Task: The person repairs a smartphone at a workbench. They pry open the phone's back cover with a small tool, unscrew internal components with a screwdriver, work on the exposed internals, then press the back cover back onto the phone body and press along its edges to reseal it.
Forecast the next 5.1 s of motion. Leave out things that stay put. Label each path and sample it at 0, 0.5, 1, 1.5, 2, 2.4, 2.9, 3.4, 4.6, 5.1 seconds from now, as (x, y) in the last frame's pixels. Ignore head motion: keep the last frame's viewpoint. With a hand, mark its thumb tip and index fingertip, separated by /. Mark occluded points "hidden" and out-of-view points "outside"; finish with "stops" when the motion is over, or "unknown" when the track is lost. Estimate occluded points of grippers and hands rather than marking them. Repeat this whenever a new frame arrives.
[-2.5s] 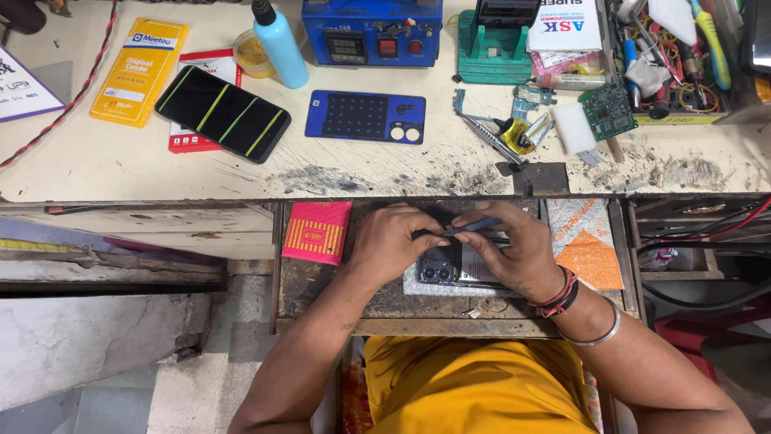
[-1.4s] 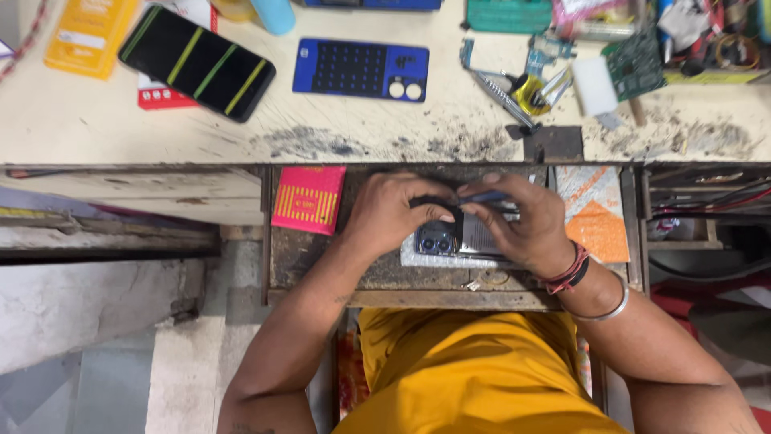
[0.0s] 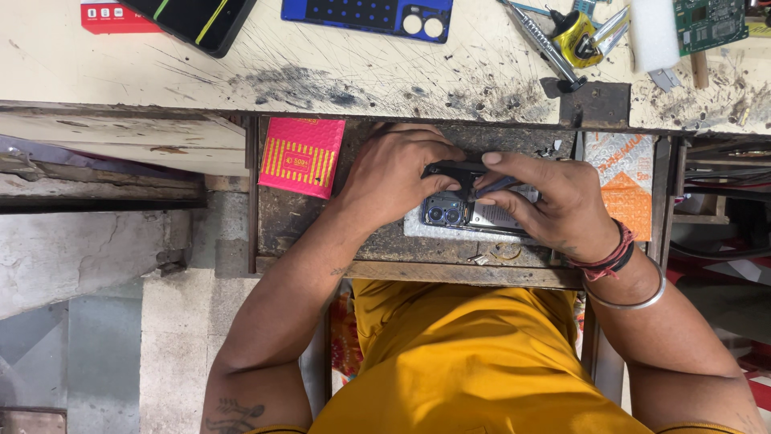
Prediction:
blue precision screwdriver: (494, 186) (467, 198) (467, 199) (472, 197) (470, 196) (470, 195) (467, 198) (523, 149) (563, 127) (535, 142)
left hand: (457, 191)/(459, 159) (453, 189)/(462, 155) (453, 188)/(462, 155) (451, 186)/(461, 153) (449, 185)/(460, 154) (447, 184)/(453, 150) (446, 186)/(457, 154) (460, 187)/(459, 154) (486, 157)/(477, 122) (471, 156)/(465, 136)
right hand: (485, 201)/(490, 158) (490, 215)/(475, 198) (479, 213)/(466, 190) (473, 212)/(462, 181) (468, 213)/(460, 180) (461, 215)/(458, 174) (458, 220)/(458, 175) (508, 164)/(546, 120) (554, 132)/(604, 118) (527, 150)/(567, 127)

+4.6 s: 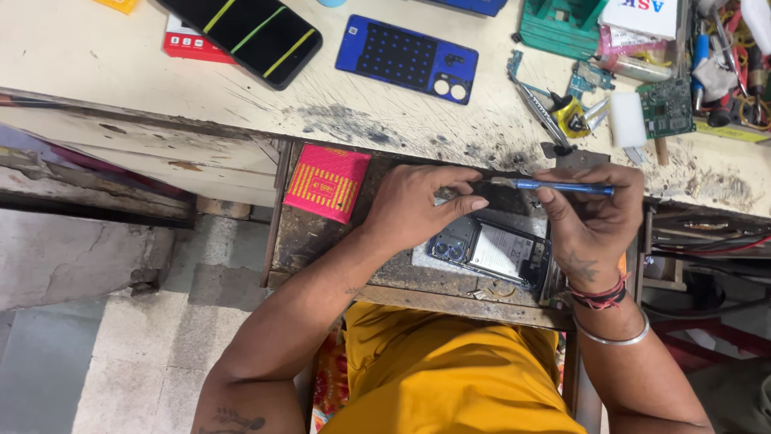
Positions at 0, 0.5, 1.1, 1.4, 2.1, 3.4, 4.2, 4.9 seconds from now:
blue precision screwdriver: (551, 186) (526, 196) (528, 195) (529, 194) (529, 193) (497, 246) (485, 257) hidden
left hand: (483, 205)/(476, 173) (469, 202)/(465, 185) (464, 199)/(462, 187) (465, 196)/(462, 186) (463, 199)/(462, 190) (464, 225)/(466, 216) stops
right hand: (543, 189)/(586, 182) (519, 203)/(554, 186) (521, 199)/(558, 181) (522, 199)/(558, 182) (522, 197)/(557, 180) (487, 255)/(505, 222) (480, 267)/(491, 245) (486, 278)/(474, 266)

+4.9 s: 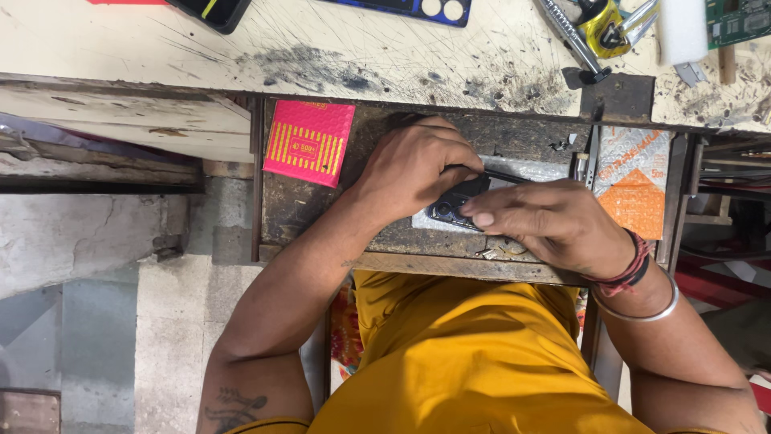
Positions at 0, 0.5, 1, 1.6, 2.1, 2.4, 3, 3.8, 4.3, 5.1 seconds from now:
blue precision screwdriver: hidden hidden hidden hidden hidden (555, 163) (558, 156) (544, 168) (543, 176) (496, 201)
left hand: (470, 178)/(475, 168) (467, 177)/(475, 167) (470, 178)/(475, 169) (472, 177)/(475, 168) (469, 177)/(473, 168) (477, 174)/(478, 165) (484, 173)/(480, 157) (484, 172)/(479, 157) (470, 167)/(473, 141) (466, 180)/(477, 150)
right hand: (499, 231)/(483, 222) (485, 230)/(479, 212) (494, 232)/(482, 214) (485, 232)/(484, 211) (482, 238)/(485, 209) (535, 178)/(589, 134) (535, 162)/(599, 140) (524, 171)/(579, 158) (517, 191)/(574, 139) (480, 215)/(505, 173)

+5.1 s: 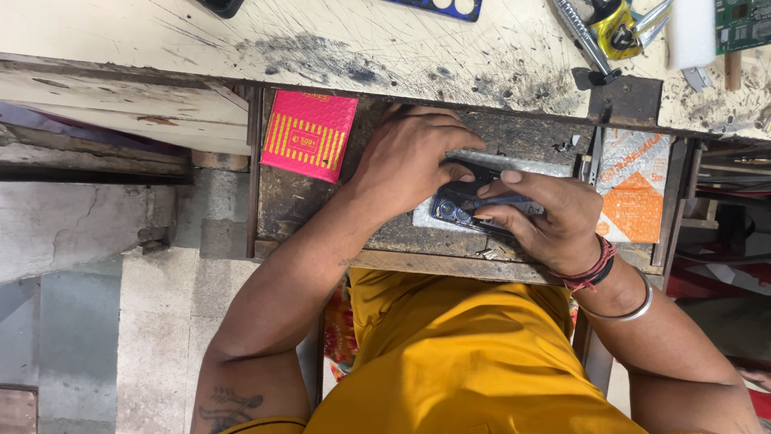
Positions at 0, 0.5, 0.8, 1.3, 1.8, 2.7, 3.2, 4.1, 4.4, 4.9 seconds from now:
blue precision screwdriver: (496, 200) (469, 212) (472, 201) (477, 199) (477, 201) (471, 201) outside outside (580, 118) (541, 142)
left hand: (465, 179)/(476, 148) (469, 179)/(479, 148) (467, 166)/(476, 145) (467, 167)/(477, 143) (469, 174)/(476, 145) (469, 169)/(478, 146) (476, 160)/(485, 143) (486, 148)/(488, 130) (494, 141)/(493, 112) (472, 142)/(472, 126)
right hand: (479, 214)/(506, 172) (480, 225)/(467, 210) (474, 213)/(474, 182) (469, 213)/(475, 175) (474, 216)/(476, 178) (471, 216)/(469, 182) outside outside (587, 122)/(613, 104) (552, 149)/(567, 134)

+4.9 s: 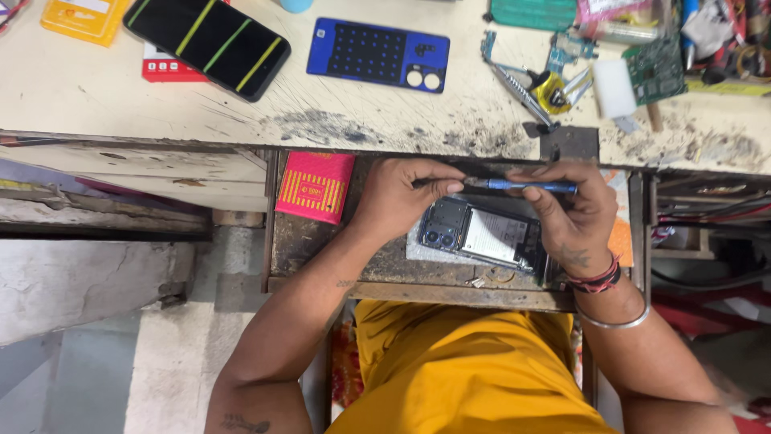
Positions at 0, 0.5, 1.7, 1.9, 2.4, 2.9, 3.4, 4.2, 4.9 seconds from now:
blue precision screwdriver: (520, 184) (517, 190) (517, 194) (528, 192) (498, 197) (491, 197) (515, 184) stops
left hand: (460, 187)/(460, 174) (462, 199)/(454, 183) (465, 217)/(461, 173) (447, 195)/(451, 167) (440, 196)/(447, 189) (442, 197)/(449, 191) (450, 208)/(455, 192) (463, 211)/(461, 200) (462, 215)/(462, 189)
right hand: (531, 190)/(543, 176) (525, 191)/(546, 179) (523, 193)/(543, 184) (532, 193)/(559, 177) (497, 193)/(525, 177) (491, 194)/(515, 175) (513, 177)/(543, 164) (517, 179)/(550, 169) (516, 182)/(551, 171)

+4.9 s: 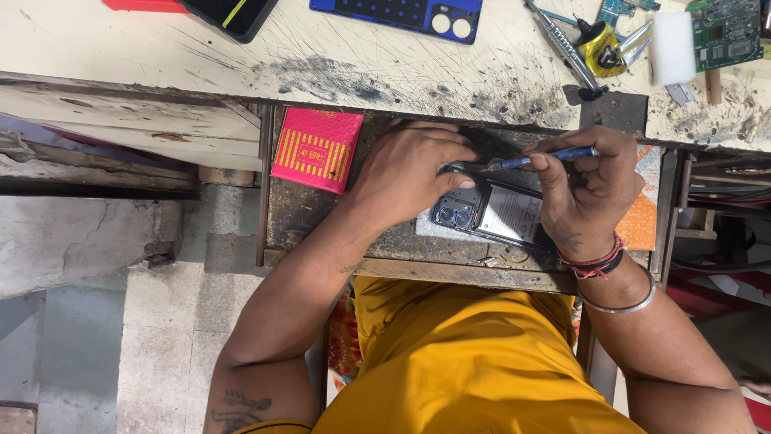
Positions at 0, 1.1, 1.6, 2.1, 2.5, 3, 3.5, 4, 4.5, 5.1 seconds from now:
blue precision screwdriver: (535, 158) (501, 168) (485, 166) (482, 156) (474, 168) (475, 164) (467, 165) (469, 165) (528, 41) outside
left hand: (471, 186)/(472, 157) (451, 173)/(454, 165) (448, 175)/(463, 165) (451, 173)/(467, 159) (449, 172)/(461, 153) (443, 213)/(457, 142) (450, 210)/(458, 134) (445, 208)/(454, 143) (455, 199)/(469, 145) (459, 195)/(473, 147)
right hand: (534, 153)/(574, 142) (497, 166)/(524, 145) (481, 173)/(486, 136) (478, 168)/(492, 123) (475, 181)/(466, 148) (468, 181)/(477, 135) (466, 174)/(471, 137) (462, 182)/(472, 137) (517, 39)/(544, 41) outside

